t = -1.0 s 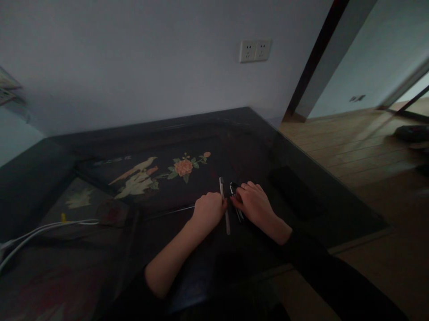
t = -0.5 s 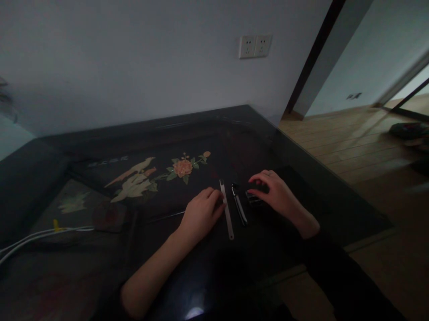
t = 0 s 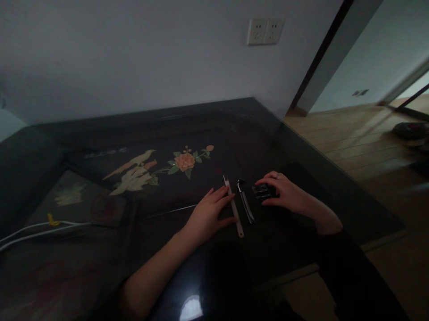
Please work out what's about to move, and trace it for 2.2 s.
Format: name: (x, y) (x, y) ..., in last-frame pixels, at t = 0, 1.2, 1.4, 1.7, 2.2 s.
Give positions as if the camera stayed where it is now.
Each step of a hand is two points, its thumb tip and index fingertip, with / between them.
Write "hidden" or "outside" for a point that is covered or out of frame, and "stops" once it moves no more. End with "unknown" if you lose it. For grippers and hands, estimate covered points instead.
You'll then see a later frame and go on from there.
right hand: (261, 202)/(255, 186) (243, 193)/(249, 198) stops

